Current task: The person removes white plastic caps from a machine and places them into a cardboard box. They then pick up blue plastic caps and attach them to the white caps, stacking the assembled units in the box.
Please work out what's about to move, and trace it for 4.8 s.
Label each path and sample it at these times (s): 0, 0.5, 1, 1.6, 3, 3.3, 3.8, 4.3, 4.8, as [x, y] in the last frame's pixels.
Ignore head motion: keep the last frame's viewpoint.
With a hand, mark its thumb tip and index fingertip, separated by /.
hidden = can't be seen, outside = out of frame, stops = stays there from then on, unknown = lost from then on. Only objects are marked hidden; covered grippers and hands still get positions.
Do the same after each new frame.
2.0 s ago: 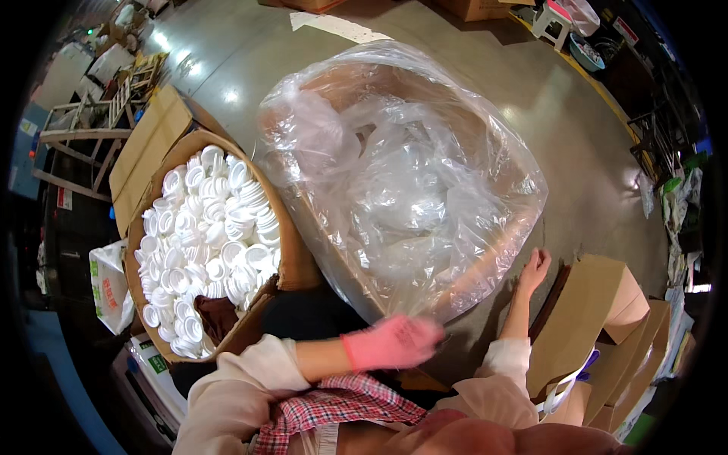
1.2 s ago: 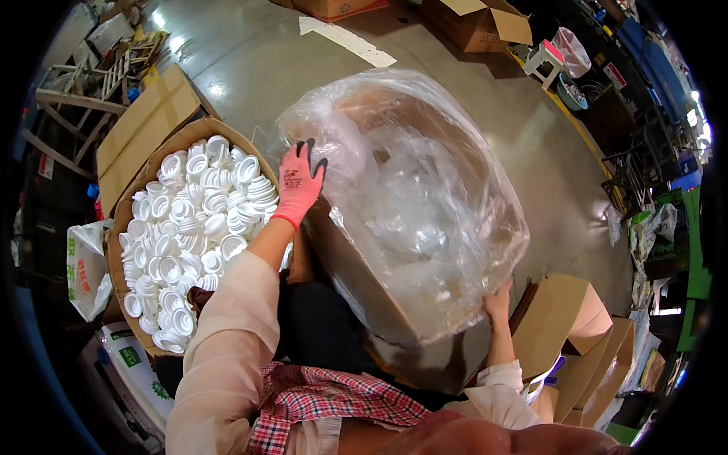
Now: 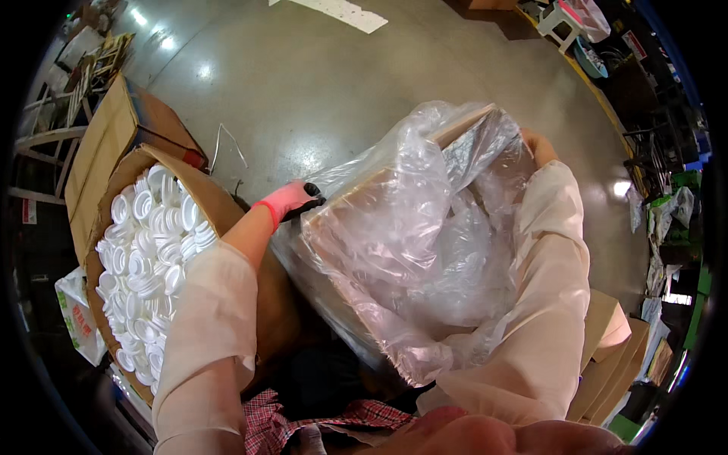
cardboard box lined with clear plastic: [419, 245] [424, 267] [448, 277] [472, 309] [445, 289] [441, 278] [471, 282] [353, 260] [353, 260]
blue plastic cap: hidden hidden hidden hidden hidden hidden hidden [206, 402] [168, 356]
left hand: [327, 203]/[321, 194] [347, 225]/[345, 223] [272, 185]/[281, 188] [323, 206]/[316, 179] [314, 192]/[303, 181] [297, 210]/[280, 203] [131, 401]/[117, 389] [207, 387]/[198, 381] [180, 351]/[166, 349]
right hand: [511, 143]/[510, 143] [526, 178]/[524, 176] [574, 282]/[573, 275] [567, 342]/[568, 344] [465, 349]/[468, 346] [545, 378]/[553, 374] [428, 357]/[427, 335] [262, 390]/[237, 378] [212, 384]/[208, 371]

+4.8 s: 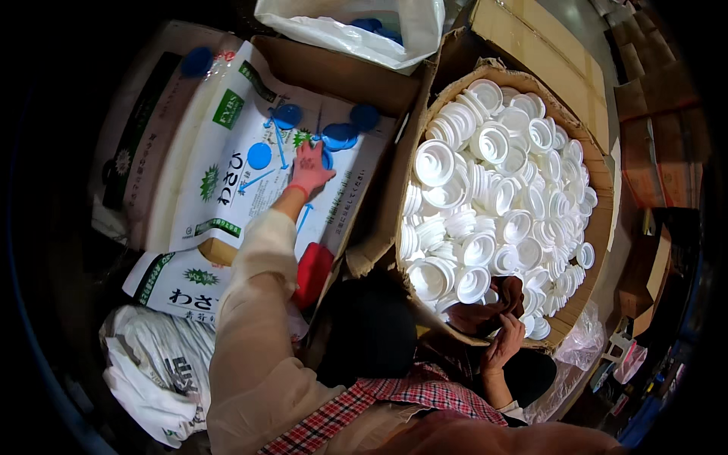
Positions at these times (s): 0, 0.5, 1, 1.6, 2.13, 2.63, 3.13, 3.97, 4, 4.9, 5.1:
brown cloth: [489, 309] [489, 309] [489, 309] [489, 309] [489, 309] hidden hidden [492, 303] [494, 303] [542, 311] [533, 310]
blue plastic cap: [323, 159] [333, 136] [497, 346] stops
blue plastic cap: hidden hidden hidden hidden [544, 233] [515, 247] [515, 247] [515, 247] [515, 247] [560, 273] [562, 280]
blue plastic cap: hidden hidden hidden hidden hidden hidden hidden [465, 192] [472, 188] [495, 234] [495, 234]
blue plastic cap: hidden hidden hidden hidden hidden hidden hidden [478, 219] [482, 221] [507, 250] [507, 250]
left hand: [331, 173]/[319, 146] [328, 129]/[328, 122] [358, 95]/[331, 64] [354, 136]/[344, 113] [404, 124]/[385, 77] [281, 148]/[268, 130] [308, 113]/[293, 82] [471, 227]/[488, 169] [477, 217]/[492, 159] [529, 308]/[549, 280] [554, 285]/[556, 269]
right hand: [499, 331]/[503, 317] [494, 338]/[500, 323] [496, 334]/[501, 319] [496, 335]/[502, 323] [499, 334]/[505, 321] [499, 337]/[504, 327] [499, 338]/[502, 330] [494, 320]/[515, 305] [495, 317]/[517, 301] [549, 306]/[559, 300] [540, 310]/[553, 302]

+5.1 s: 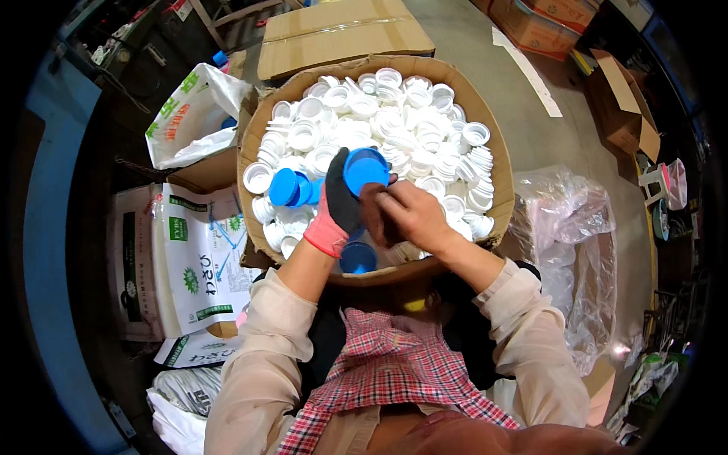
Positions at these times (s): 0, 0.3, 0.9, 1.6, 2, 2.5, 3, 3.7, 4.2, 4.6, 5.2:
brown cloth: [380, 214] [417, 200] [427, 205] [379, 202] [427, 203] [420, 207] [374, 205] [429, 200] [400, 210] [375, 218] [406, 222]
blue plastic cap: hidden hidden hidden hidden hidden [369, 188] [377, 183] [379, 175] stops
blue plastic cap: [366, 172] [386, 192] [413, 193] [413, 193] [413, 193] hidden hidden hidden hidden hidden hidden
blue plastic cap: [341, 224] [341, 224] [341, 224] [341, 224] [341, 224] [341, 224] [341, 224] [382, 224] [383, 195] [363, 179] [390, 199]
left hand: [377, 181]/[384, 169] [384, 189]/[374, 160] [369, 199]/[355, 172] [371, 180]/[381, 169] [387, 174]/[391, 161] [382, 201]/[371, 170] [354, 158]/[397, 170] [386, 232]/[379, 201] [386, 204]/[386, 175] [342, 154]/[379, 147] [392, 190]/[388, 168]
right hand: [390, 209]/[386, 193] [402, 179]/[413, 174] [423, 171]/[431, 164] [388, 224]/[374, 210] [436, 170]/[439, 167] [419, 181]/[419, 176] [376, 213]/[373, 205] [430, 163]/[432, 163] [407, 197]/[399, 180] [375, 206]/[371, 198] [413, 160]/[418, 155]

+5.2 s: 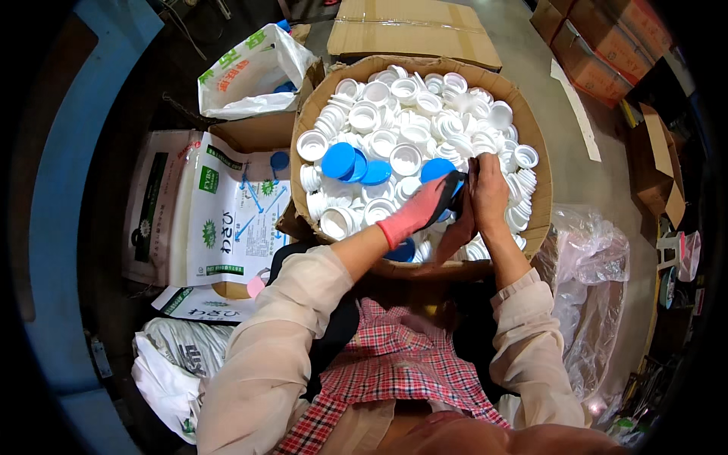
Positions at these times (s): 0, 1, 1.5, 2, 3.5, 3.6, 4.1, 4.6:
brown cloth: [458, 222] [459, 221] [484, 200] [447, 190] [460, 205] [466, 201] [464, 217] [466, 217]
blue plastic cap: [399, 250] [399, 250] [399, 250] [399, 250] [399, 250] [399, 250] [410, 240] [453, 195]
blue plastic cap: [453, 196] [450, 222] [449, 233] stops
blue plastic cap: [338, 160] [445, 192] [411, 191] stops
blue plastic cap: [355, 166] [355, 166] [354, 165] [436, 173] hidden hidden hidden hidden
blue plastic cap: [375, 172] [375, 172] [375, 172] [375, 172] [436, 195] [436, 194] hidden hidden
left hand: [452, 189]/[451, 168] [459, 192]/[465, 170] [353, 169]/[331, 155] [415, 141]/[451, 153] [439, 189]/[442, 172] [435, 183]/[437, 164] [409, 228]/[409, 213] [450, 202]/[457, 185]
right hand: [477, 166]/[483, 163] [464, 167]/[472, 171] [501, 160]/[504, 169] [432, 191]/[439, 179] [447, 178]/[452, 165] [466, 171]/[473, 162] [457, 187]/[458, 180] [433, 187]/[440, 183]

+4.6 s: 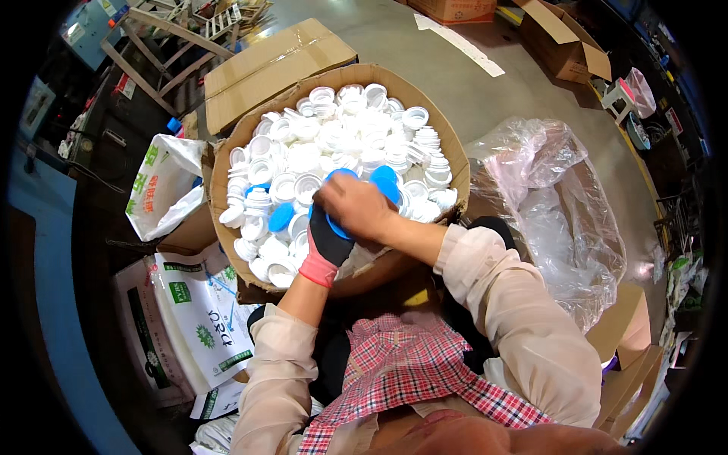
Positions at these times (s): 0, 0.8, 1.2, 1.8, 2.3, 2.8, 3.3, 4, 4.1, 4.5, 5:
blue plastic cap: [340, 202] [304, 213] [316, 197] [312, 203] [305, 199] [318, 202] [318, 208] [316, 203] [313, 197] [347, 195] [332, 182]
white threaded plastic cap: hidden [468, 114] [493, 114] [362, 158] [361, 159] [344, 188] [334, 202] [338, 202] [334, 200] [362, 200] [343, 187]
left hand: [346, 208]/[348, 189] [284, 189]/[312, 185] [286, 181]/[321, 173] [286, 179]/[332, 166] [329, 198]/[319, 173] [297, 178]/[343, 168] [347, 205]/[334, 176] [328, 197]/[339, 179] [329, 196]/[336, 174] [368, 207]/[357, 170] [337, 197]/[330, 175]
right hand: [322, 206]/[325, 199] [468, 125]/[480, 108] [497, 108]/[489, 110] [387, 147]/[361, 137] [382, 155]/[365, 128] [362, 211]/[342, 170] [358, 219]/[329, 189] [360, 221]/[330, 193] [354, 221]/[330, 183] [368, 150]/[358, 179] [349, 202]/[344, 166]

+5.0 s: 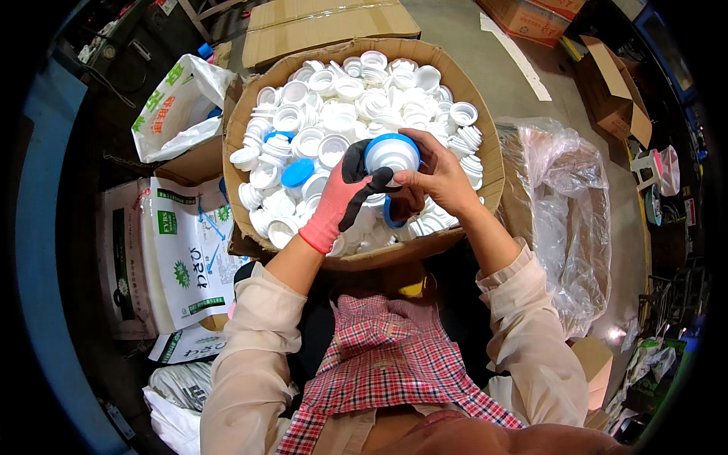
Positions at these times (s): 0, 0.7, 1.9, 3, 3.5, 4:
blue plastic cap: [391, 154] [535, 213] hidden hidden hidden hidden
blue plastic cap: [425, 157] [425, 157] [377, 147] [357, 166] [361, 168] [362, 166]
white threaded plastic cap: [392, 162] [540, 216] hidden hidden hidden hidden
white threaded plastic cap: hidden hidden [407, 145] [395, 152] [375, 165] [375, 164]
left hand: [384, 170]/[380, 145] [368, 169]/[368, 163] [362, 159]/[362, 139] [321, 131]/[369, 129] [381, 169]/[372, 136] [388, 185]/[373, 134]
right hand: [396, 179]/[399, 140] [550, 216]/[549, 209] [397, 162]/[398, 140] [396, 179]/[388, 130] [385, 193]/[376, 142] [383, 194]/[379, 144]

